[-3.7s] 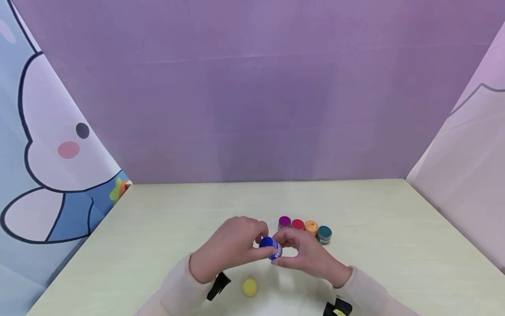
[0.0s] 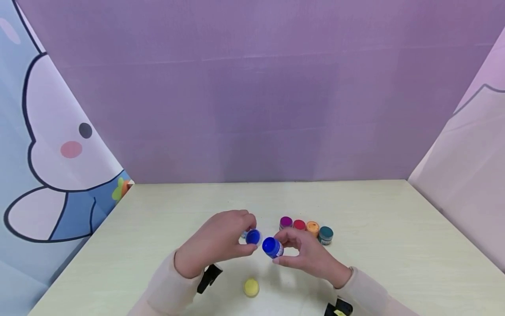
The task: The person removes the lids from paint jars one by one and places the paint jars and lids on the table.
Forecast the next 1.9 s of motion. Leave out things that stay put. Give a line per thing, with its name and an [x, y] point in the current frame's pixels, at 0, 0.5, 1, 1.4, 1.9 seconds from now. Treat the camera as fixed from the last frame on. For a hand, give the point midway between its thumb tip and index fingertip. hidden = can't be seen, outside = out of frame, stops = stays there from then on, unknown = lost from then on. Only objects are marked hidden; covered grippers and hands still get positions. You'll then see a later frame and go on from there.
dark blue lid: [253, 237] [243, 248] [241, 253] [234, 267] [231, 283]
left hand: [252, 242] [240, 253] [239, 258] [233, 274] [230, 286]

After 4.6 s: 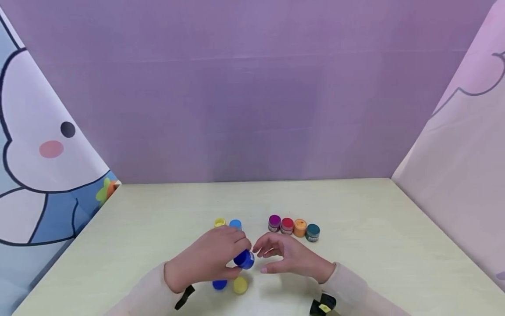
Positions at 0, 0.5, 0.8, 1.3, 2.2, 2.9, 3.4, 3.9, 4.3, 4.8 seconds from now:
dark blue paint jar: [245, 259] [212, 252] [200, 243] [198, 235] stops
light blue paint jar: [238, 228] [238, 228] [238, 228] [238, 228] [238, 228] [236, 233] [237, 232] [239, 233] [239, 233] [248, 245]
light blue lid: [235, 224] [235, 224] [235, 224] [235, 224] [235, 224] [234, 225] [235, 225] [236, 227] [235, 227] [242, 238]
left hand: [244, 262] [210, 254] [198, 246] [195, 239] [214, 228] [236, 228] [237, 229] [237, 230] [237, 232] [245, 243]
right hand: [257, 258] [257, 257] [257, 258] [257, 257] [257, 257] [256, 258] [256, 258] [255, 257] [255, 255] [257, 247]

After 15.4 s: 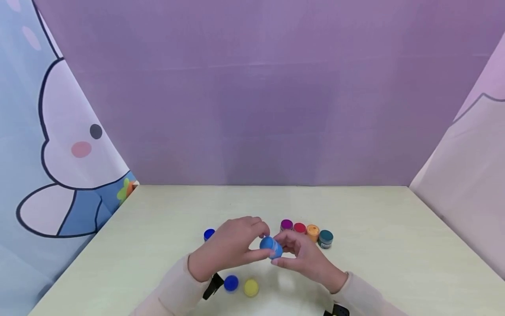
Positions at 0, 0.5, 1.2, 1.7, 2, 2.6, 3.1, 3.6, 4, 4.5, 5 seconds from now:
light blue paint jar: [276, 250] [274, 252] [276, 250] [275, 250] [275, 251] [275, 247] [275, 245] [276, 241] stops
light blue lid: [267, 244] [266, 245] [267, 243] [267, 245] [267, 244] [263, 238] [251, 237] [228, 251] [211, 264] [208, 278] [207, 278]
left hand: [270, 246] [266, 249] [268, 246] [265, 249] [268, 250] [262, 241] [253, 241] [228, 255] [212, 272] [207, 283] [218, 265]

